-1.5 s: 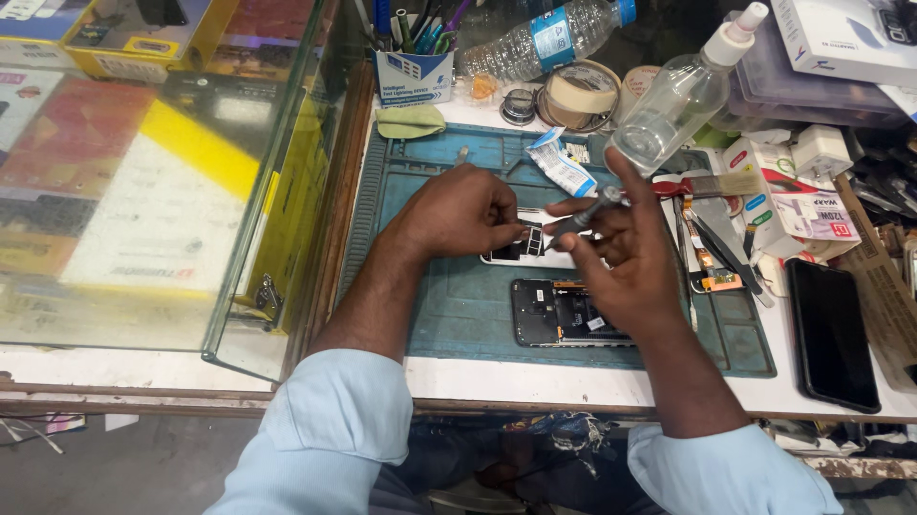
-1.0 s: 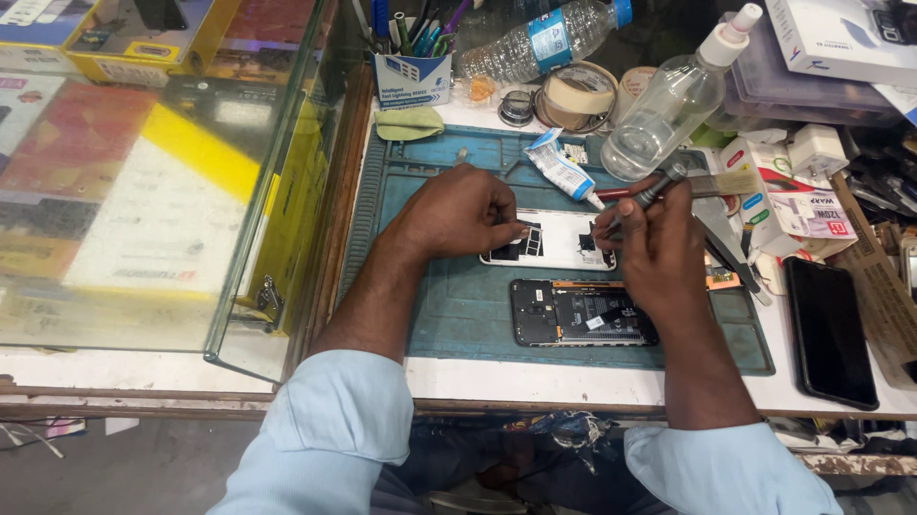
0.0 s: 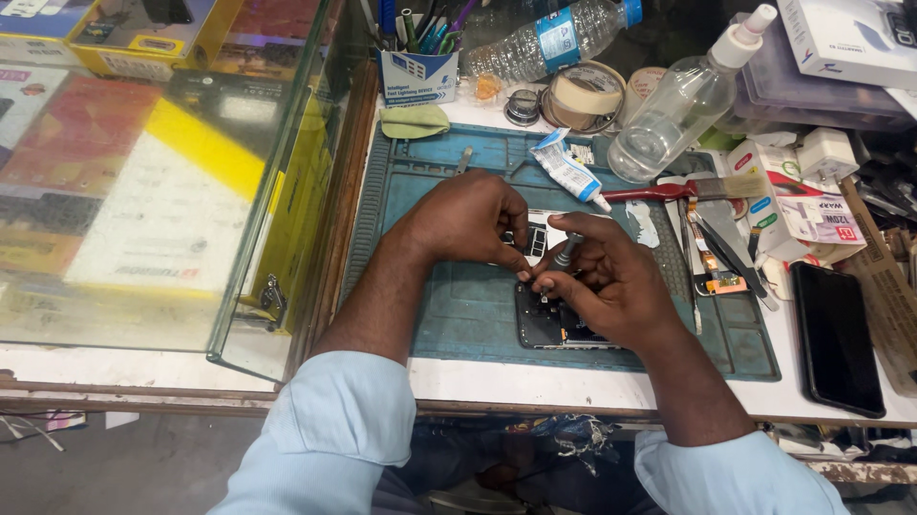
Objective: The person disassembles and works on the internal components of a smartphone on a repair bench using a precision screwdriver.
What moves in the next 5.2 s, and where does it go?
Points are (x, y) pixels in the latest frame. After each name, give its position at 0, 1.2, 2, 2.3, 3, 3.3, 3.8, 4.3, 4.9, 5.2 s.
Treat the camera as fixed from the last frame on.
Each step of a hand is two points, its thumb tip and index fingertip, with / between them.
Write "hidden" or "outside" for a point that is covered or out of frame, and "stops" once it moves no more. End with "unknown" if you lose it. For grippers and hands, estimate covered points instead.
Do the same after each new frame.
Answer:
gray precision screwdriver: (565, 257) (567, 260) (564, 261) (566, 259) (569, 263) (569, 263) (575, 257) (653, 205) (663, 202) (618, 270)
left hand: (518, 278)/(510, 249) (527, 258)/(514, 246) (529, 258)/(513, 245) (532, 257)/(511, 244) (530, 257)/(511, 245) (529, 254)/(512, 244) (534, 254)/(509, 242) (535, 255)/(515, 241) (534, 269)/(516, 248) (527, 285)/(519, 247)
right hand: (550, 279)/(557, 217) (571, 279)/(557, 231) (585, 274)/(554, 219) (588, 275)/(558, 216) (590, 270)/(556, 227) (568, 274)/(559, 227) (572, 271)/(580, 197) (630, 204)/(653, 184) (643, 200)/(669, 181) (600, 279)/(665, 218)

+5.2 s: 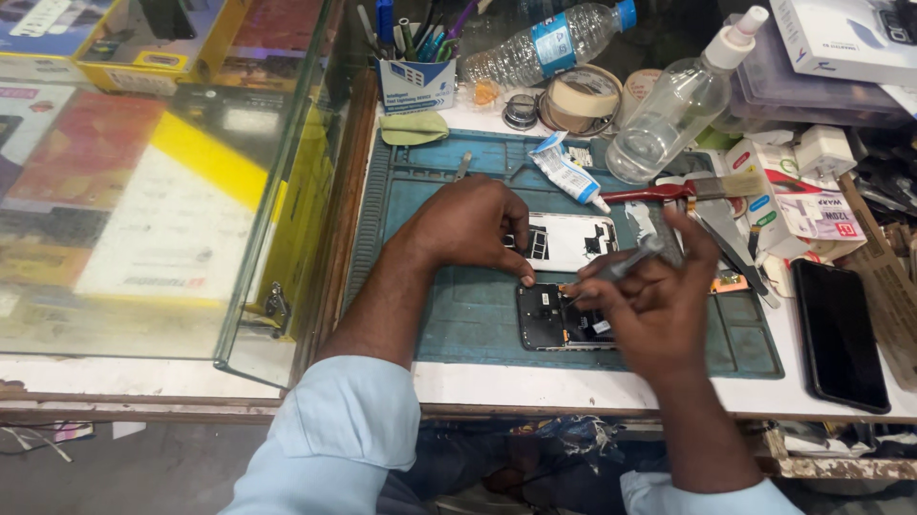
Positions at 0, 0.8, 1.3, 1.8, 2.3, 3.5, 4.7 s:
gray precision screwdriver: (613, 272) (580, 289) (573, 292) (571, 292) (573, 292) (578, 284) (584, 285)
left hand: (524, 288)/(515, 250) (521, 289)/(513, 253) (517, 280)/(514, 251) (521, 287)/(512, 255) (528, 275)/(518, 253) (533, 266)/(519, 250) (535, 264)/(518, 251)
right hand: (596, 281)/(659, 220) (559, 304)/(594, 247) (553, 307)/(573, 248) (551, 306)/(583, 246) (561, 305)/(580, 251) (587, 286)/(585, 226) (574, 303)/(594, 238)

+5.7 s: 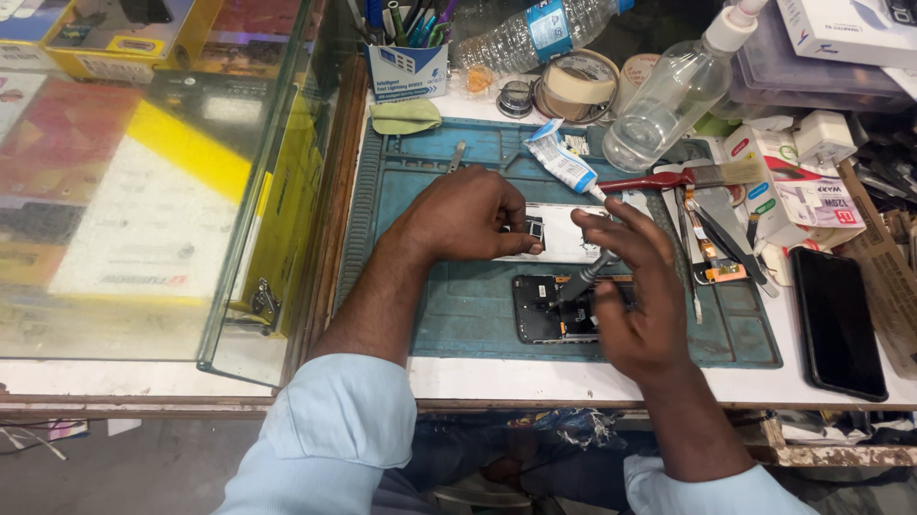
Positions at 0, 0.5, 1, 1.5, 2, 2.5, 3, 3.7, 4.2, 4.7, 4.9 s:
gray precision screwdriver: (580, 280) (579, 282) (576, 282) (579, 277) (647, 231) (654, 215) (656, 247) (596, 303) (593, 305) (587, 313) (584, 309)
left hand: (532, 256)/(512, 242) (533, 256)/(511, 241) (532, 257)/(511, 241) (528, 249)/(511, 238) (528, 249)/(507, 237) (527, 244)/(504, 234) (526, 264)/(507, 238) (519, 276)/(506, 241) stops
right hand: (600, 276)/(591, 230) (601, 278)/(588, 232) (598, 277)/(586, 237) (571, 291)/(603, 216) (625, 232)/(646, 217) (642, 208)/(650, 205) (625, 251)/(695, 214) (575, 311)/(614, 257) (570, 315)/(611, 257) (567, 323)/(591, 278) (577, 317)/(597, 267)

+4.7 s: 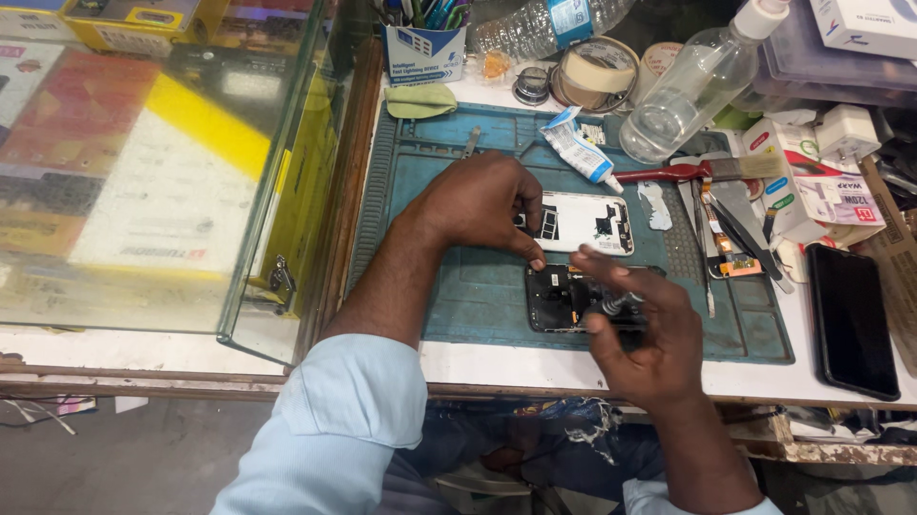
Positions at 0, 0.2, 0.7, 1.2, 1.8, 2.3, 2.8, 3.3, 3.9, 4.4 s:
left hand: (534, 271)/(526, 235) (533, 271)/(526, 235) (535, 270)/(527, 233) (532, 271)/(527, 232) (535, 270)/(527, 233) (537, 263)/(527, 233) (538, 259)/(527, 233) (543, 253)/(525, 232) (547, 248)/(526, 231) (548, 242)/(526, 228)
right hand: (588, 314)/(615, 269) (597, 309)/(622, 258) (587, 303)/(624, 255) (609, 306)/(638, 252) (601, 299)/(623, 250) (613, 304)/(627, 249) (608, 300)/(624, 243) (607, 302)/(629, 247) (626, 308)/(627, 251) (618, 302)/(661, 232)

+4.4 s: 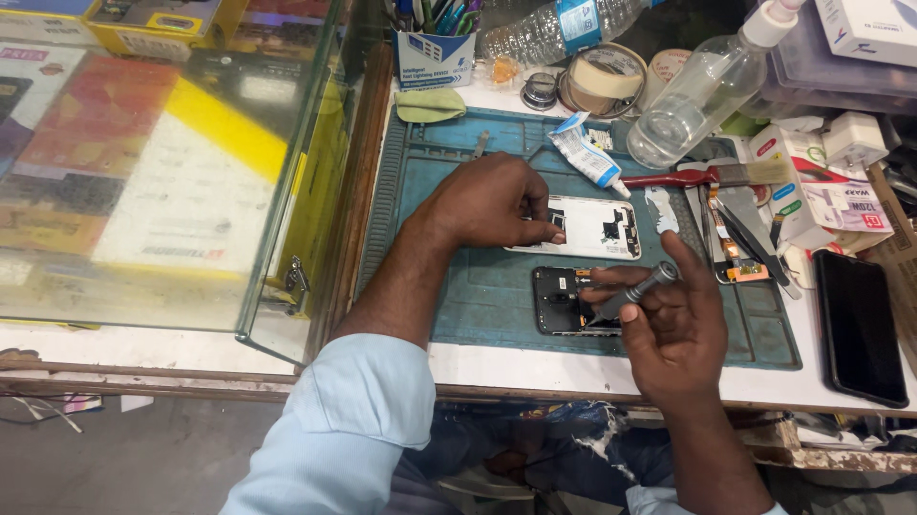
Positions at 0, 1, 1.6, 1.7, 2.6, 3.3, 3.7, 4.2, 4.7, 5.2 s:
gray precision screwdriver: (628, 296) (670, 183) (675, 184) (676, 183) (585, 292) (579, 295) (574, 297) (576, 297) (576, 304) (575, 305)
left hand: (554, 245)/(533, 231) (550, 231)/(527, 219) (552, 232)/(527, 224) (551, 244)/(530, 228) (546, 272)/(538, 238) stops
right hand: (625, 305)/(668, 235) (666, 170)/(682, 164) (648, 183)/(685, 170) (655, 179)/(683, 166) (565, 307)/(600, 246) (557, 313)/(580, 254) (558, 306)/(584, 245) (552, 309)/(580, 259) (591, 304)/(586, 253) (588, 296)/(587, 255)

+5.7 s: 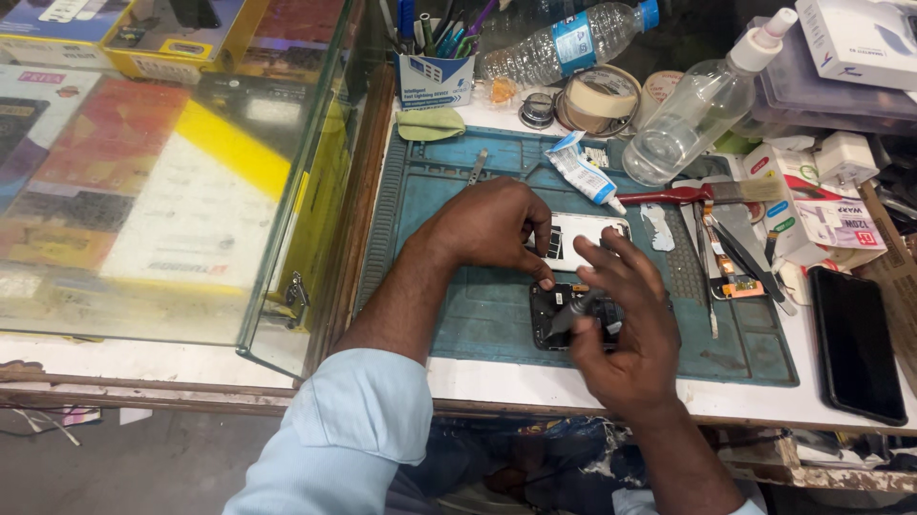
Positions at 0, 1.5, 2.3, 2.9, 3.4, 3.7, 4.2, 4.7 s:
gray precision screwdriver: (569, 312) (573, 311) (572, 312) (598, 297) (654, 205) (685, 208) (751, 265) (754, 270)
left hand: (542, 289)/(534, 254) (543, 287)/(534, 254) (545, 285)/(534, 254) (546, 266)/(535, 250) (550, 252)/(530, 239) (552, 251)/(532, 241) (553, 282)/(539, 246) (554, 262)/(537, 244)
right hand: (577, 312)/(581, 268) (563, 325)/(586, 267) (571, 322)/(587, 272) (586, 308)/(653, 231) (632, 201)/(648, 191) (666, 202)/(684, 198) (727, 266)/(819, 221) (728, 264)/(794, 226)

